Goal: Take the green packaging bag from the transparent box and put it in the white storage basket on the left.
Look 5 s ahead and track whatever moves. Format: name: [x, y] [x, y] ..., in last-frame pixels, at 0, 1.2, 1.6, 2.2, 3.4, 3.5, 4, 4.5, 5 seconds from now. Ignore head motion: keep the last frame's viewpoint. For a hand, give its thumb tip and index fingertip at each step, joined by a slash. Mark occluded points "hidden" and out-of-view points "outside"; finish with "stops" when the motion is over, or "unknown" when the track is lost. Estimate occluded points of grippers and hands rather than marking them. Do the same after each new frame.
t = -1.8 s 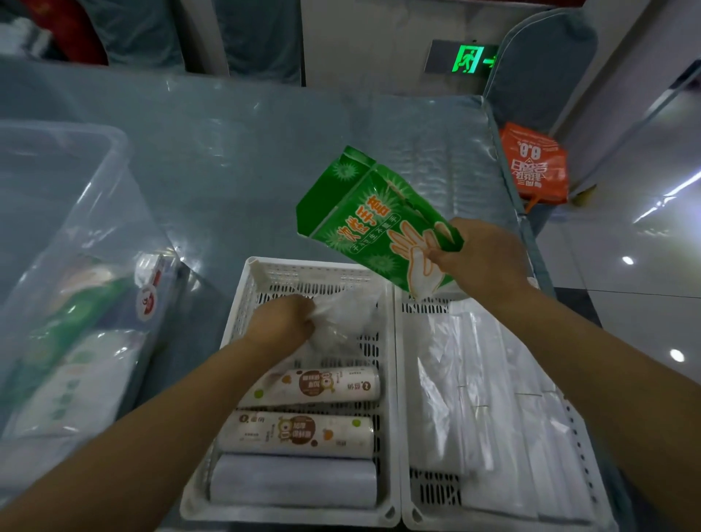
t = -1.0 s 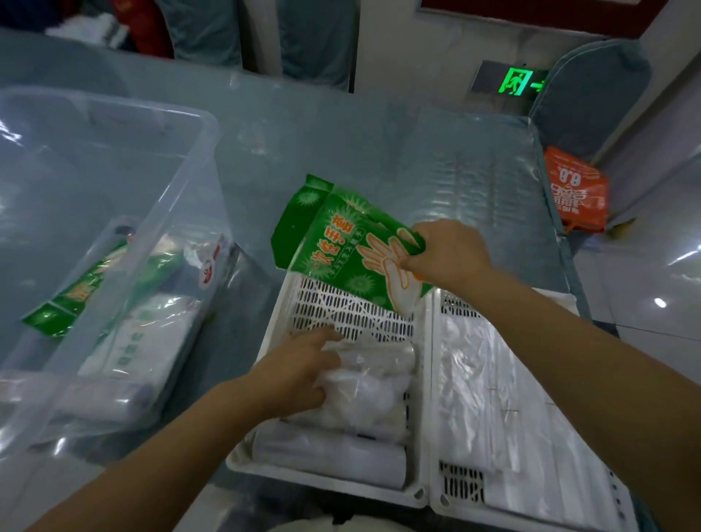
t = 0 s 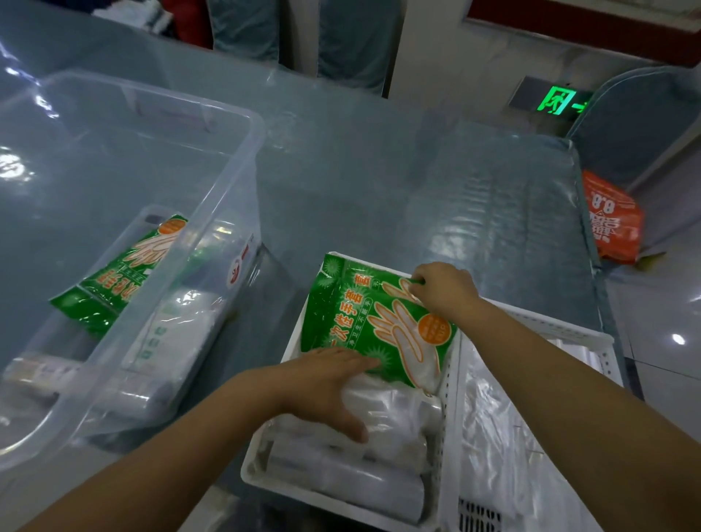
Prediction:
green glove packets (pair): [378, 321] [374, 308] [401, 279] stops
green glove packet: [127, 274] [127, 274] [127, 274] [124, 276] outside outside [373, 290] [391, 341] [395, 339]
loose roll of clear plastic bags: [383, 415] [357, 414] stops
left hand: [365, 432]/[380, 358] [368, 348]/[359, 348] [281, 258]/[296, 245] [108, 258]/[112, 248] [63, 83]/[62, 53] [105, 88]/[109, 61] [386, 253]/[392, 251] [354, 304]/[353, 293] [324, 272]/[330, 265]
right hand: [410, 280]/[413, 287] [408, 306]/[411, 293] [341, 228]/[344, 229] [131, 194]/[137, 199] [130, 88]/outside [164, 100]/outside [440, 279]/[451, 285] [430, 325]/[433, 311] [442, 314]/[445, 319]

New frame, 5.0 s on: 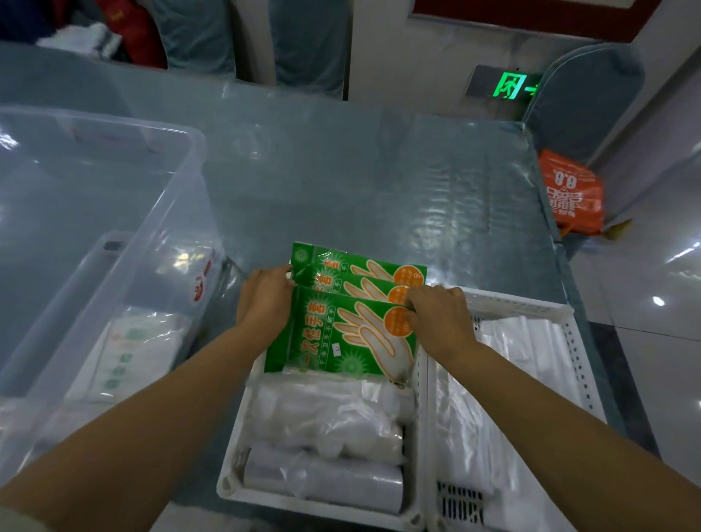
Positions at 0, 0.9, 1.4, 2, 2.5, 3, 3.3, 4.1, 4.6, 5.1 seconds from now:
green glove packet: [343, 335] [336, 320] stops
loose roll of clear plastic bags: [329, 417] [328, 410] [344, 337] [353, 335] [345, 245] [343, 345] [350, 349] [349, 351] [331, 360] [332, 368]
left hand: [284, 278]/[291, 270] [303, 422]/[310, 380] [319, 335]/[317, 329] [329, 360]/[331, 340] [330, 350]/[332, 337] [325, 366]/[326, 334] [331, 337]/[331, 313] [309, 342]/[322, 314] [268, 359]/[286, 353] [249, 437]/[250, 429]
right hand: [405, 305]/[407, 309] [331, 413]/[337, 386] [360, 339]/[372, 338] [368, 341]/[373, 294] [394, 270]/[397, 274] [366, 350]/[370, 350] [362, 356]/[369, 322] [379, 340]/[378, 323] [378, 351]/[375, 342] [389, 429]/[389, 421]

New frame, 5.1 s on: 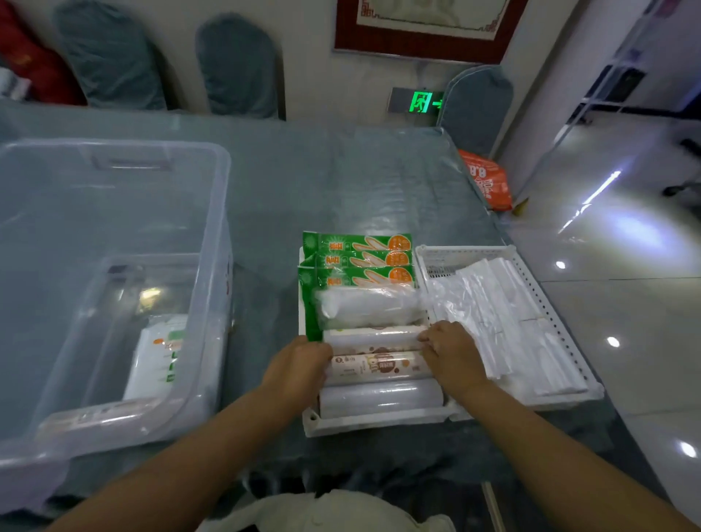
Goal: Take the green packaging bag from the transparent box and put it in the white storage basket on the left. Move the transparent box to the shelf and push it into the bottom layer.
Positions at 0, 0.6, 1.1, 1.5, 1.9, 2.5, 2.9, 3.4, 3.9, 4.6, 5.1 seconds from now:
transparent storage box: [109, 302] [109, 302] [160, 286] [167, 246] [287, 152] outside outside outside outside [694, 262] [685, 220]
left hand: [326, 367]/[320, 367] [150, 278]/[173, 269] outside outside outside outside outside outside outside outside outside/[699, 169]
right hand: [422, 342]/[419, 338] [284, 313]/[274, 309] [161, 307]/[181, 297] [189, 300]/[197, 294] [399, 299]/[414, 284] outside outside outside outside outside outside

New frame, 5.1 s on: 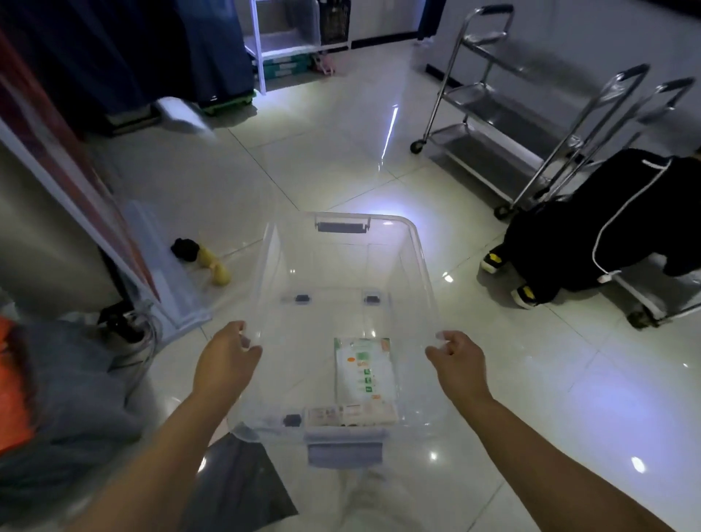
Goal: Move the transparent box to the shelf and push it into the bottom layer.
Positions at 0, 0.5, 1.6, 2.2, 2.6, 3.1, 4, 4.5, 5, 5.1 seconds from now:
transparent storage box: [340, 335] [344, 179] [326, 38] [307, 4] outside outside [290, 2] [288, 16] stops
left hand: [257, 346]/[242, 325] [287, 190]/[276, 190] [293, 37]/[290, 38] [281, 1]/[277, 0] outside outside [274, 2]/[270, 4] [272, 17]/[271, 16] stops
right hand: [428, 348]/[434, 335] [404, 180]/[405, 175] [358, 47]/[359, 45] [335, 7]/[338, 9] outside outside [310, 2]/[312, 4] [304, 16]/[305, 16] stops

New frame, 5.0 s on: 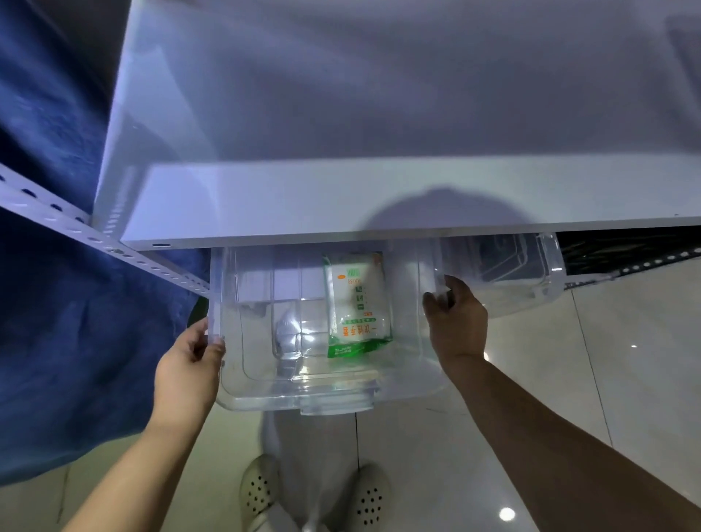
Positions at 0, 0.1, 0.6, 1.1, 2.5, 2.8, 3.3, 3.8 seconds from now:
transparent storage box: [329, 318] [328, 320] [326, 318] [324, 321] [312, 327] [327, 323] [315, 280] [315, 270]
transparent box lid: [506, 271] [506, 271] [501, 262] [415, 298] [335, 315] [335, 313] [321, 273] [317, 265]
left hand: [217, 336]/[219, 316] [217, 336]/[219, 316] [223, 378]/[228, 375] [222, 379]/[219, 360] [216, 382]/[215, 379] [228, 389]/[222, 402] [224, 299]/[219, 302] [229, 285]/[223, 289]
right hand: [429, 294]/[439, 278] [428, 293]/[440, 278] [559, 274]/[557, 276] [439, 320]/[454, 314] [351, 391]/[358, 370] [435, 377]/[446, 375] [417, 288]/[416, 297] [404, 286]/[406, 287]

